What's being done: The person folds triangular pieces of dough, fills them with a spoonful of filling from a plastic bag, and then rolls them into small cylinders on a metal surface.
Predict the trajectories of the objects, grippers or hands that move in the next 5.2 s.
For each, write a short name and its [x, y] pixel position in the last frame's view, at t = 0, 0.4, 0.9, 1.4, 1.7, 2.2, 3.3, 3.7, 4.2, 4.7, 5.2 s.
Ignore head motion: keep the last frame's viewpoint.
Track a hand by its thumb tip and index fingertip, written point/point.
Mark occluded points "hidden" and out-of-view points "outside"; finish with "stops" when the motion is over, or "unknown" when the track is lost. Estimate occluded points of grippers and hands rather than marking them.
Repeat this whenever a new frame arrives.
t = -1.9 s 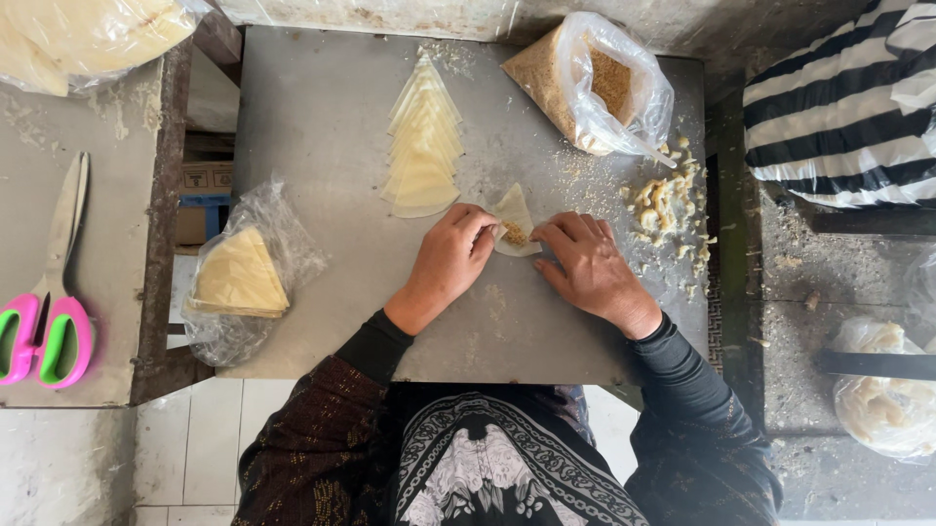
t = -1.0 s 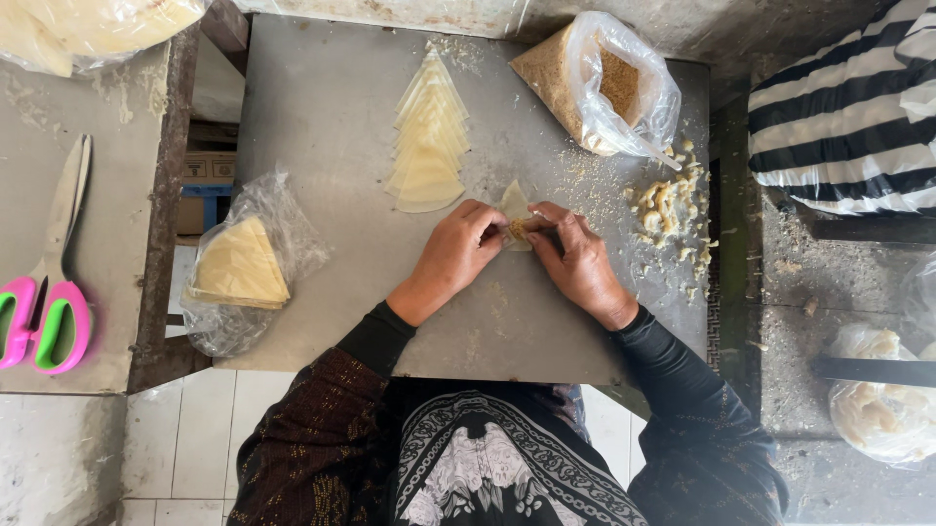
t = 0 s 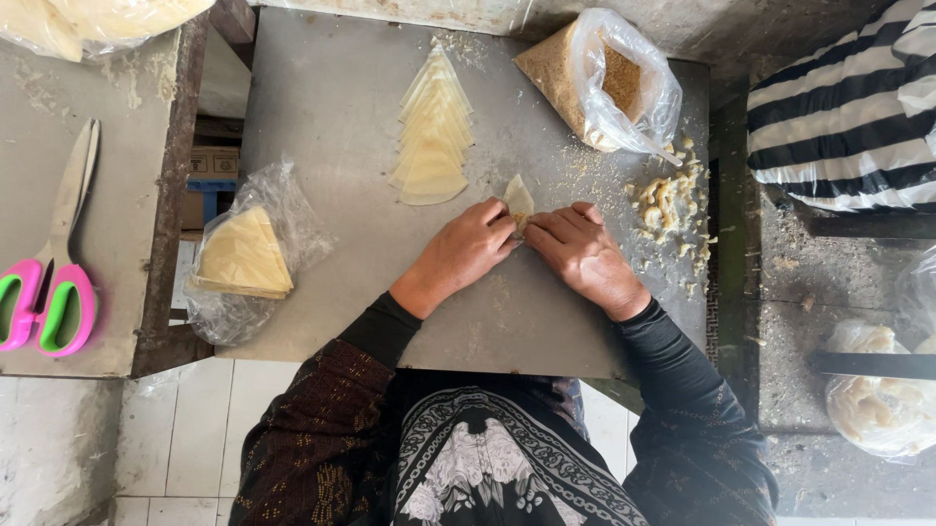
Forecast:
left hand: [515, 245]/[511, 229] [514, 235]/[508, 230] [510, 236]/[507, 228] [509, 229]/[507, 223] [509, 235]/[507, 229] [507, 231]/[504, 226] [503, 215]/[496, 213] [503, 215]/[498, 214] [497, 212]/[499, 207] [492, 217]/[497, 203] [493, 205]/[500, 190]
right hand: [541, 248]/[530, 229] [529, 246]/[530, 222] [535, 237]/[530, 225] [529, 243]/[525, 229] [524, 241]/[523, 228] [522, 238]/[522, 227] [524, 231]/[519, 213] [523, 219]/[521, 205] [525, 215]/[522, 199] [535, 229]/[520, 195] [548, 203]/[527, 168]

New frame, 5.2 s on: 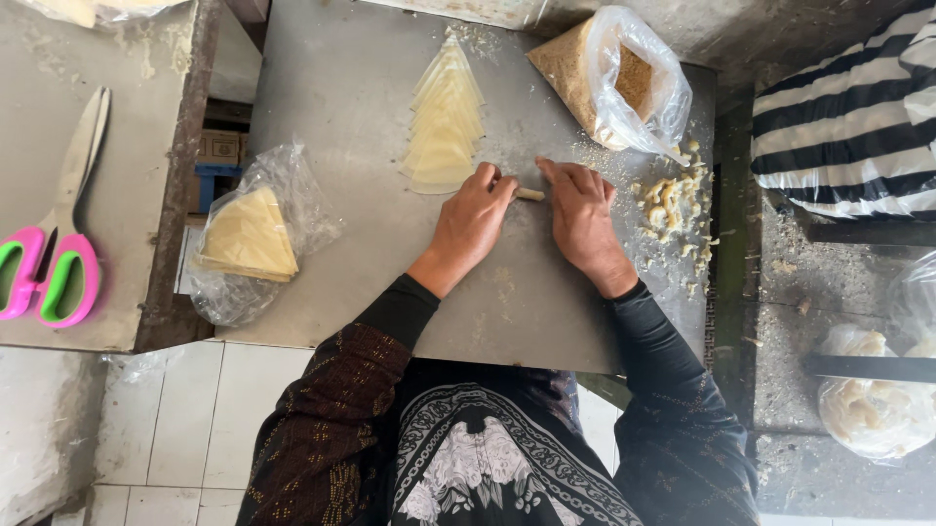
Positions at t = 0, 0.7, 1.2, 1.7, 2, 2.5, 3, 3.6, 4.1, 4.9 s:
triangular dough wrapper: [528, 194] [677, 182] hidden hidden hidden hidden hidden hidden hidden hidden
triangular dough wrapper: hidden hidden hidden [442, 160] [442, 160] [442, 160] [442, 161] [521, 144] [516, 184] [514, 189]
white plastic spoon: [668, 150] [668, 150] [668, 150] [668, 150] [668, 150] [668, 150] [668, 150] [668, 150] [668, 150] [653, 131]
left hand: [503, 198]/[511, 183] [424, 143]/[410, 134] [408, 137]/[393, 127] [415, 151]/[401, 136] [415, 158]/[403, 140] [426, 171]/[404, 140] [428, 170]/[402, 142] [457, 157]/[447, 149] [503, 203]/[486, 189] [499, 196]/[488, 193]
right hand: [557, 198]/[539, 163] [695, 193]/[695, 185] [903, 134]/[901, 135] [545, 193]/[543, 173] [467, 214]/[460, 184] [436, 195]/[437, 171] [458, 182]/[451, 170] [536, 156]/[538, 148] [666, 137]/[675, 125] [667, 139]/[663, 130]

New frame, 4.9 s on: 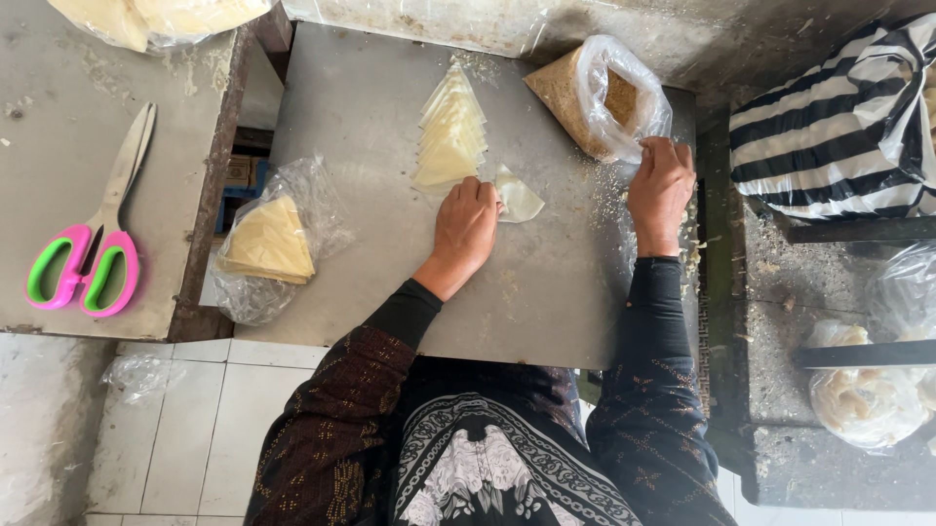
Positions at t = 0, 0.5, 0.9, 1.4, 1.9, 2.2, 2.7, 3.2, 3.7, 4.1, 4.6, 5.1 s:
triangular dough wrapper: [515, 199] [510, 208] [504, 209] [506, 217] [505, 217] [505, 218] [502, 211] [503, 210] [501, 210] [502, 210] [503, 199] [505, 201]
white plastic spoon: [638, 142] [641, 126] [647, 125] [538, 210] [528, 213] [534, 205] [666, 116] [657, 140] [649, 164] stops
left hand: [501, 204]/[491, 202] [485, 207]/[480, 201] [478, 209]/[475, 200] [478, 202]/[475, 197] [479, 199]/[475, 195] [480, 199]/[475, 195] [484, 196]/[477, 192] [486, 195]/[481, 190] [485, 205]/[483, 193] [491, 212]/[490, 196] [492, 214]/[491, 200] [498, 240]/[496, 218]
right hand: [652, 150]/[648, 143] [676, 147]/[671, 146] [688, 154]/[680, 152] [585, 214]/[578, 211] [573, 223]/[568, 215] [582, 215]/[576, 212] [704, 143]/[693, 146] [590, 181]/[595, 159] [521, 224]/[517, 207] [520, 217]/[511, 205] [506, 222]/[506, 209] [517, 235]/[510, 217]

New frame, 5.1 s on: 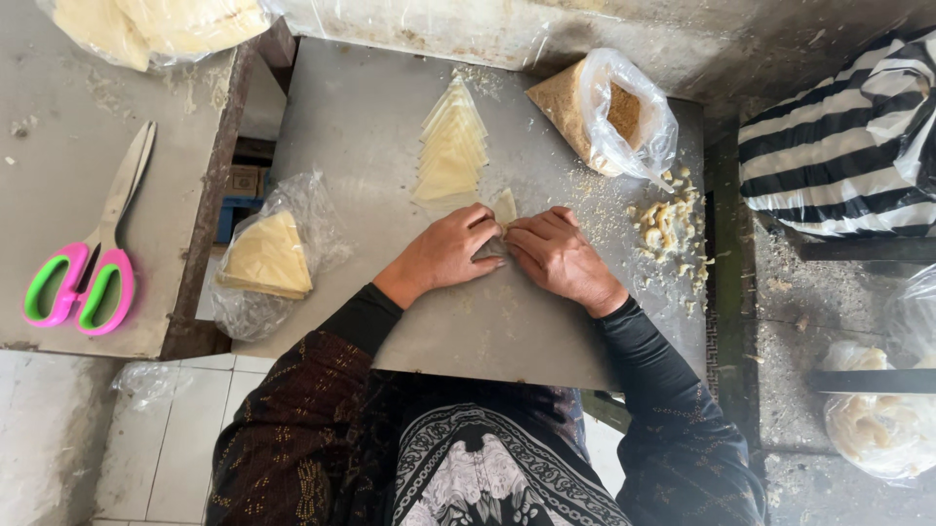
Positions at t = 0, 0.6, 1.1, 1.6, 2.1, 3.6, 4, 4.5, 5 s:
left hand: [497, 258]/[494, 236] [493, 247]/[494, 235] [496, 235]/[492, 228] [491, 234]/[490, 225] [491, 230]/[487, 223] [494, 218]/[490, 212] [494, 208]/[491, 204] [489, 240]/[490, 235] [444, 189]/[442, 183]
right hand: [516, 252]/[508, 235] [509, 262]/[509, 231] [508, 239]/[508, 230] [506, 248]/[505, 234] [506, 237]/[505, 226] [506, 218]/[506, 206] [509, 213]/[511, 201] [525, 245]/[515, 228] [528, 224]/[500, 187]

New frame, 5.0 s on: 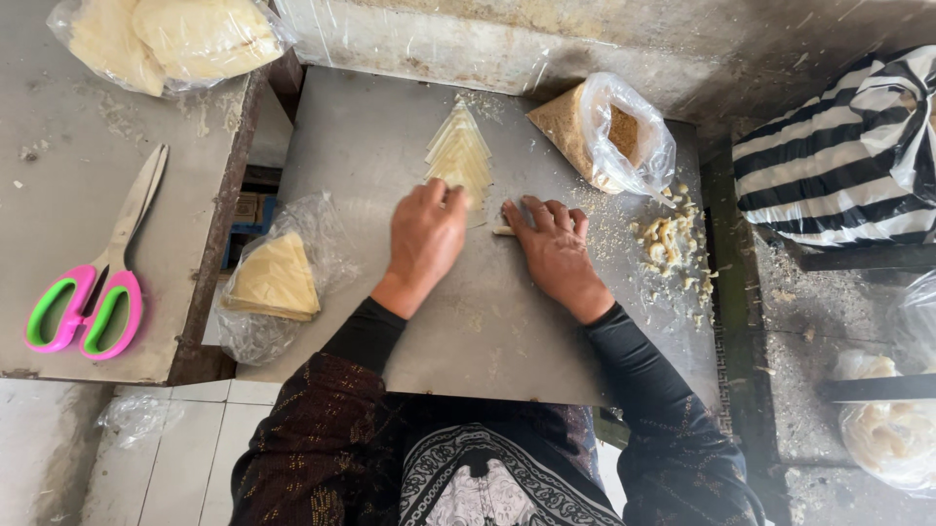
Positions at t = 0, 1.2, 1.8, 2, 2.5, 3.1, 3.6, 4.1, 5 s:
triangular dough wrapper: hidden [465, 205] [459, 202] [472, 201] [535, 206] [523, 225] [511, 248] stops
white plastic spoon: [655, 194] [655, 194] [655, 194] [655, 194] [655, 194] [655, 194] [649, 182] [643, 170] [657, 156]
left hand: [456, 208]/[454, 202] [449, 198]/[432, 175] [445, 194]/[437, 182] [444, 198]/[438, 186] [450, 201]/[441, 187] [501, 230]/[488, 225] [487, 236]/[480, 232] stops
right hand: [538, 242]/[510, 206] outside [470, 223]/[467, 206] [493, 205]/[492, 196] [547, 228]/[539, 217] [565, 211]/[566, 203] [634, 186]/[646, 174] [655, 182]/[655, 170] [691, 183]/[685, 178]

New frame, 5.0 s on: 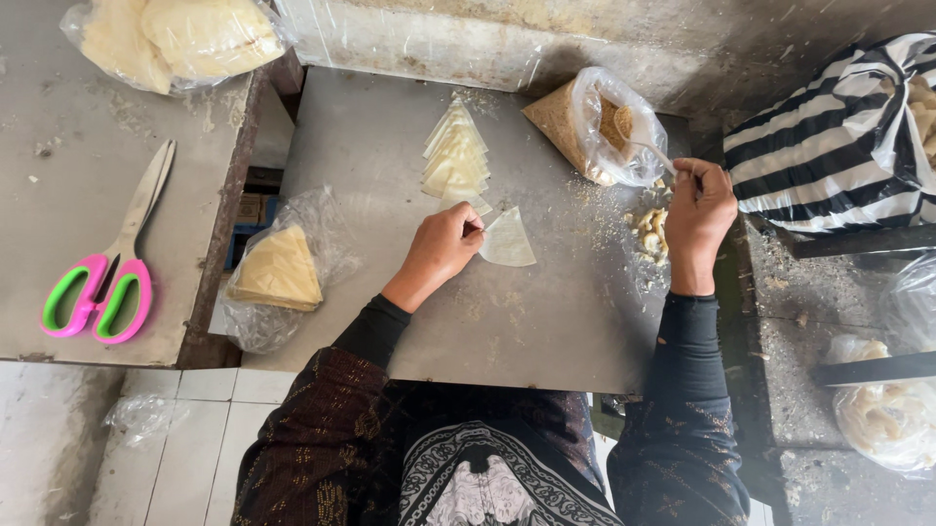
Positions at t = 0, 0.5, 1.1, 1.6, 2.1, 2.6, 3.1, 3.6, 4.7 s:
white plastic spoon: [649, 146] [541, 230] [534, 238] [550, 226] [650, 144] [648, 184] stops
left hand: [482, 231]/[476, 226] [480, 232]/[475, 225] [481, 231]/[476, 225] [482, 230]/[477, 224] [487, 224]/[483, 217] [494, 233]/[489, 223] [496, 241]/[493, 229] [497, 244]/[496, 233] [505, 258]/[504, 246]
right hand: [683, 172]/[677, 167] [590, 240]/[583, 234] [585, 254]/[571, 249] [602, 239]/[594, 233] [685, 157]/[675, 154] [548, 265]/[540, 237] [530, 261]/[521, 244] [514, 260]/[511, 242] [523, 252]/[518, 240]

